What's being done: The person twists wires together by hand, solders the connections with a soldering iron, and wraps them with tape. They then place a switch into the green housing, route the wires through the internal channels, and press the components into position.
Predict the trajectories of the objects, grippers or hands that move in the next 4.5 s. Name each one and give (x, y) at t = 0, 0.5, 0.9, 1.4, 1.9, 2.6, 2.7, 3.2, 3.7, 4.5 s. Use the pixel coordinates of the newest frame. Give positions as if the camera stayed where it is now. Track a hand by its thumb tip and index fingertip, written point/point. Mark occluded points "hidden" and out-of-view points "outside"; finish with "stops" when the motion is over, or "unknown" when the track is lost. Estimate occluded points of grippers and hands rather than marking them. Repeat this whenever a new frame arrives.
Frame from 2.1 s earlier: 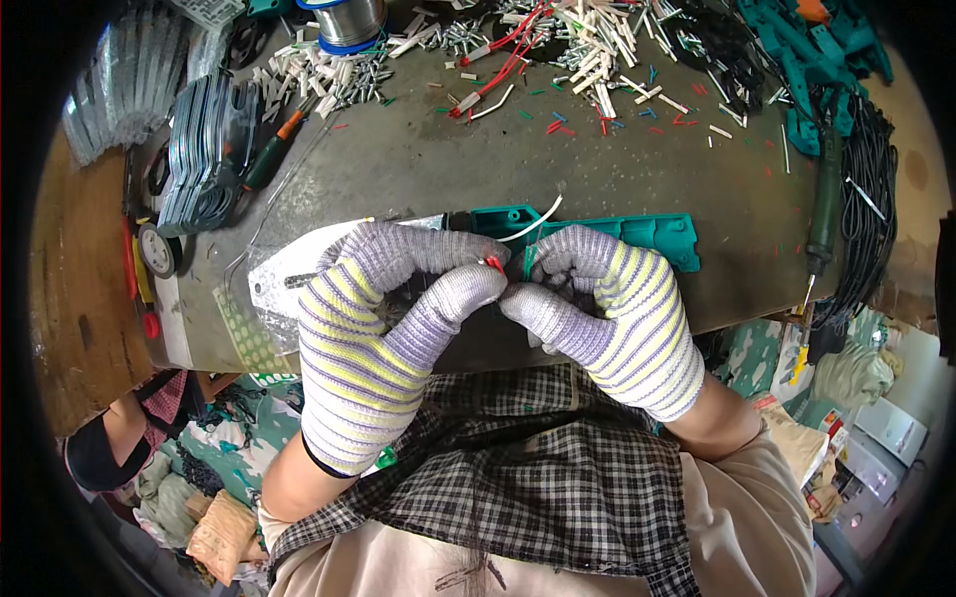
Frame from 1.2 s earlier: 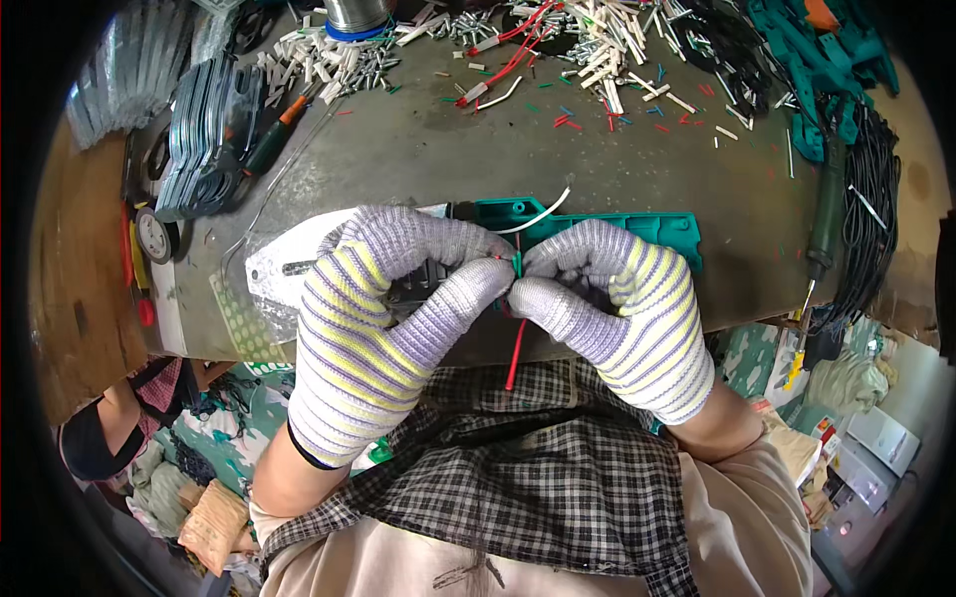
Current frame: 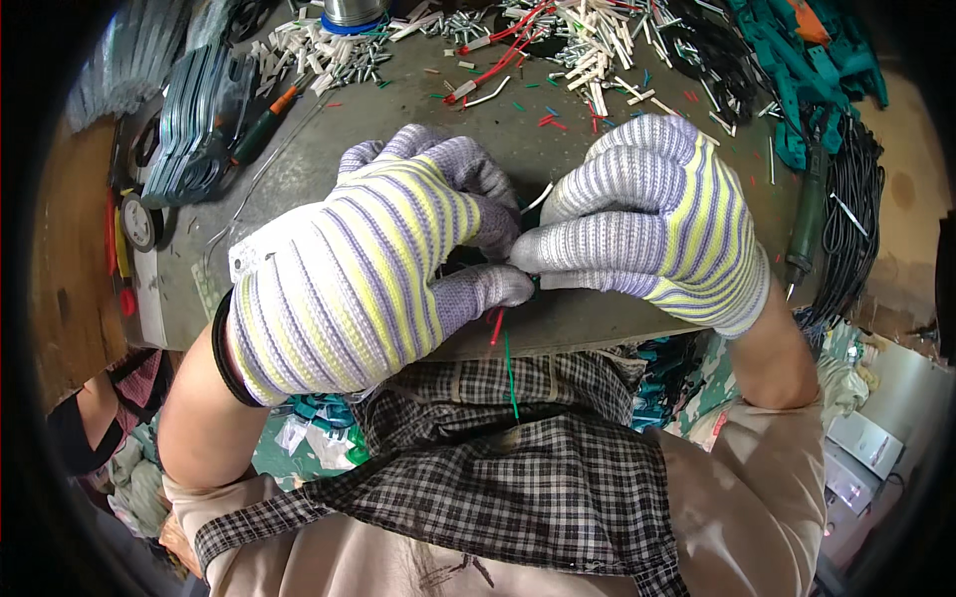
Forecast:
green housing with metal heating plate and wires: (526, 221) (508, 200) (504, 202) (544, 220) (544, 227) (365, 246) (367, 247) (352, 238) (545, 232) (507, 257)
white insulating sleeve: hidden hidden hidden hidden hidden hidden hidden hidden (609, 184) (526, 155)
left hand: (506, 294)/(490, 252) (483, 283)/(483, 265) (477, 270)/(497, 254) (500, 272)/(502, 248) (511, 280)/(503, 258) (534, 274)/(523, 249) (535, 275)/(523, 249) (527, 266)/(511, 256) (501, 266)/(497, 242) (479, 237)/(467, 223)
right hand: (563, 277)/(530, 239) (551, 275)/(552, 284) (550, 273)/(557, 275) (559, 264)/(576, 231) (571, 281)/(547, 249) (293, 70)/(290, 63) (271, 80)/(270, 66) (285, 79)/(288, 64) (623, 173)/(609, 148) (529, 241)/(543, 237)

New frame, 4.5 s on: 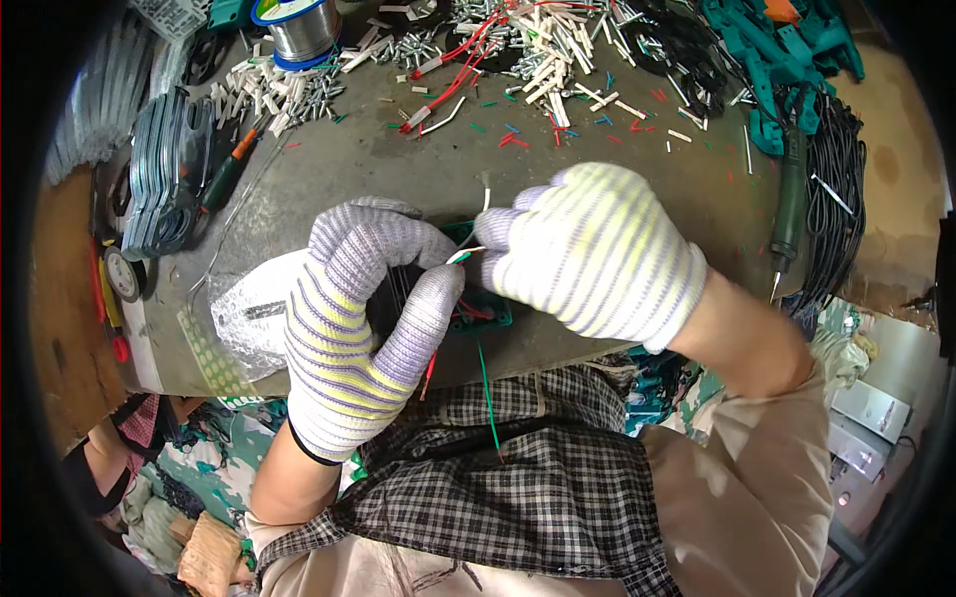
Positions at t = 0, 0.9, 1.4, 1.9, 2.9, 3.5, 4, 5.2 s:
green housing with metal heating plate and wires: (472, 291) (480, 299) (503, 254) (504, 254) (475, 255) (589, 235) (447, 271) (447, 271)
bundled black power cord: hidden hidden hidden hidden hidden hidden (832, 268) (781, 226)
white insulating sleeve: (485, 181) (480, 173) (505, 215) (538, 272) (494, 282) hidden hidden (460, 274)
left hand: (443, 274)/(429, 262) (451, 284)/(436, 270) (480, 298)/(467, 284) (474, 305)/(466, 288) (463, 310)/(438, 190) (418, 292)/(416, 260) (394, 278)/(386, 221) (589, 324)/(595, 303)
right hand: (495, 269)/(511, 262) (498, 244)/(500, 240) (554, 283)/(554, 259) (540, 286)/(551, 261) (510, 309)/(502, 244) (472, 274)/(503, 242) (806, 261)/(816, 261) (615, 292)/(615, 255)

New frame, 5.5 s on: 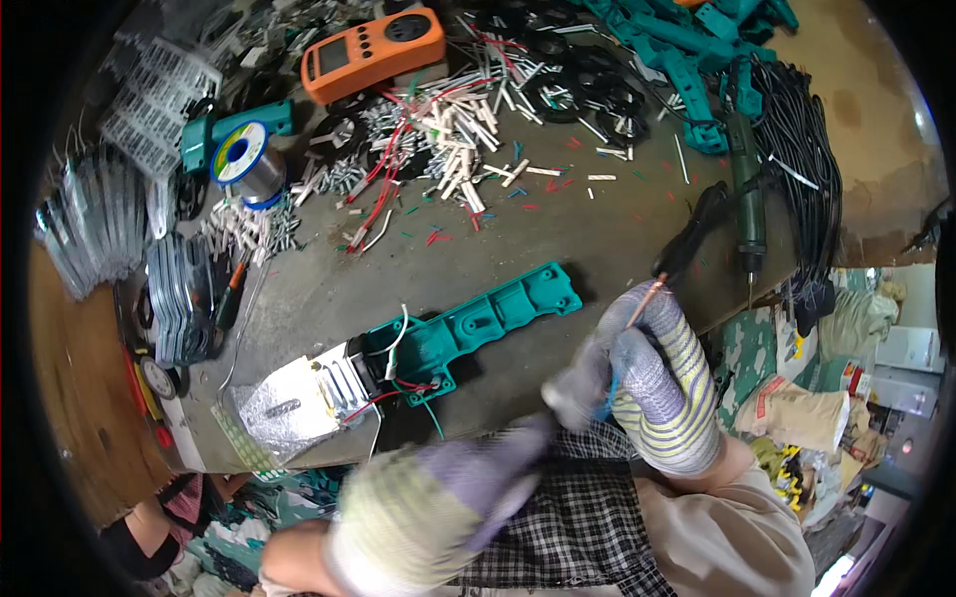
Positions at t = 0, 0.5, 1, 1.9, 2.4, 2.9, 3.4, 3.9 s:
bundled black power cord: (690, 236) (680, 239) (681, 241) (659, 281) (642, 292) (631, 295) stops
left hand: (512, 465)/(531, 411) (358, 365)/(358, 333) (485, 187)/(493, 161) (504, 467)/(494, 462) (482, 453)/(459, 433) (473, 451)/(456, 427) (469, 459)/(460, 428) (469, 474)/(479, 437)
right hand: (606, 337)/(597, 336) (565, 335)/(558, 319) (518, 384)/(512, 376) (516, 426)/(507, 393) (527, 423)/(524, 408) (502, 440)/(487, 415) (512, 453)/(515, 431) (506, 457)/(507, 440)

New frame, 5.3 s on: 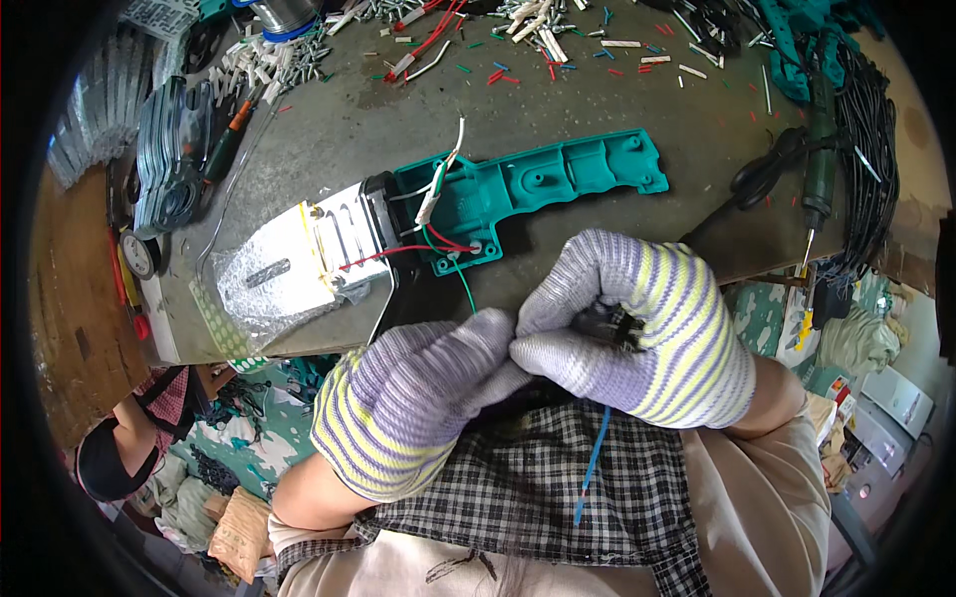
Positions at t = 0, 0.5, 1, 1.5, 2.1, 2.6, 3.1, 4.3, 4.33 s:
green housing with metal heating plate and wires: (436, 218) (436, 218) (436, 218) (436, 218) (436, 218) (420, 207) (431, 191) stops
bundled black power cord: (762, 175) (757, 170) (755, 169) (756, 174) (766, 153) (748, 129) (756, 142) (731, 140) (731, 143)
left hand: (521, 380)/(499, 330) (521, 388)/(523, 333) (518, 378)/(519, 349) (481, 430)/(510, 380) (439, 169)/(438, 127) (349, 196)/(362, 183) (407, 258)/(386, 231) (430, 273)/(420, 249) (430, 273)/(420, 249)
right hand: (524, 361)/(533, 329) (548, 365)/(560, 333) (541, 368)/(551, 333) (514, 405)/(462, 324) (494, 311)/(449, 273) (451, 281)/(434, 241) (453, 228)/(468, 211) (467, 262)/(475, 226) (474, 252)/(485, 213)

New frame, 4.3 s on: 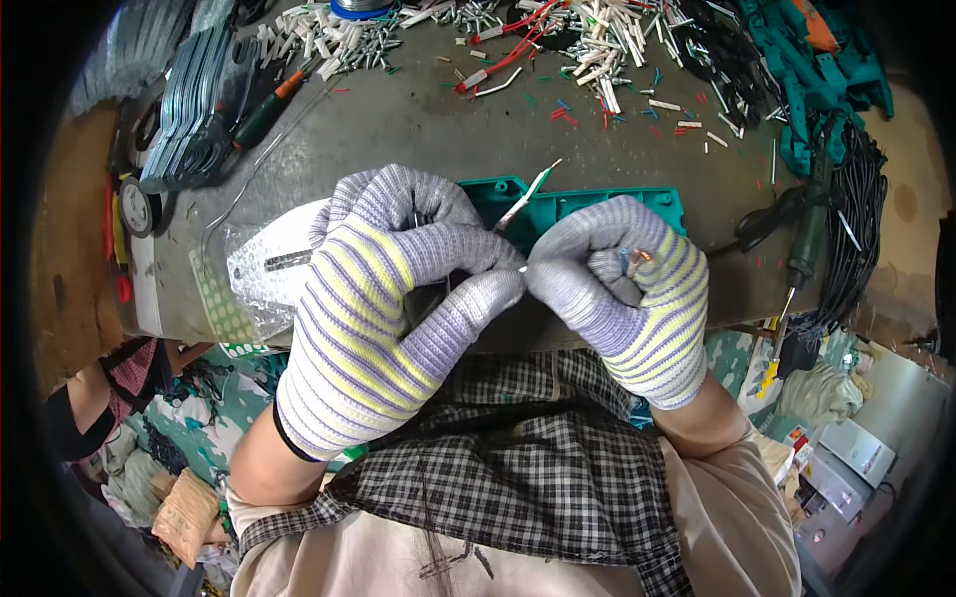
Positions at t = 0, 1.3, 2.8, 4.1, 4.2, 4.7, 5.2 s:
green housing with metal heating plate and wires: (500, 210) (537, 217) (521, 214) (515, 208) (512, 203) (501, 204) (475, 218)
left hand: (488, 286)/(482, 261) (496, 252)/(488, 228) (497, 297)/(492, 267) (490, 287)/(495, 260) (488, 291)/(491, 262) (475, 268)/(481, 239) (456, 339)/(466, 303)
right hand: (537, 273)/(556, 241) (561, 283)/(564, 263) (544, 291)/(545, 271) (540, 298)/(549, 244) (534, 283)/(538, 245) (553, 289)/(519, 248) (517, 287)/(515, 255)

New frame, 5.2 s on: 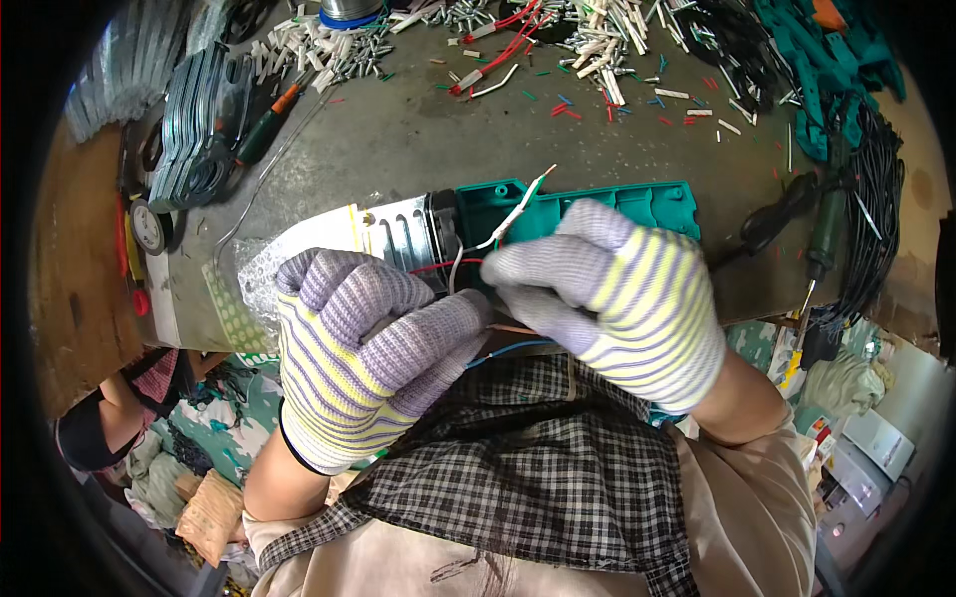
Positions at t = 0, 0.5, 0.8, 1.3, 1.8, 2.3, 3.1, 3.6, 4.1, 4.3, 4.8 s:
green housing with metal heating plate and wires: (475, 224) (483, 228) (482, 227) (480, 226) (485, 242) (495, 242) (501, 230) stops
bundled black power cord: (774, 215) (778, 221) (778, 220) (777, 218) (785, 227) (802, 245) (793, 224) (782, 223) stops
left hand: (461, 346)/(468, 312) (446, 316)/(460, 294) (467, 317)/(464, 293) (449, 309)/(452, 292) (483, 480)/(473, 388) (609, 379)/(616, 350) (604, 317)/(613, 285) (602, 325)/(613, 290) (594, 314)/(605, 284) (597, 320)/(610, 288) (595, 320)/(598, 293)
right hand: (521, 292)/(516, 260) (566, 268)/(580, 241) (535, 286)/(546, 257) (544, 286)/(553, 267) (625, 278)/(633, 266) (638, 301)/(642, 283) (639, 295)/(654, 275) (657, 304)/(640, 290) (625, 315)/(640, 292) (625, 318)/(645, 292) (610, 331)/(636, 295)

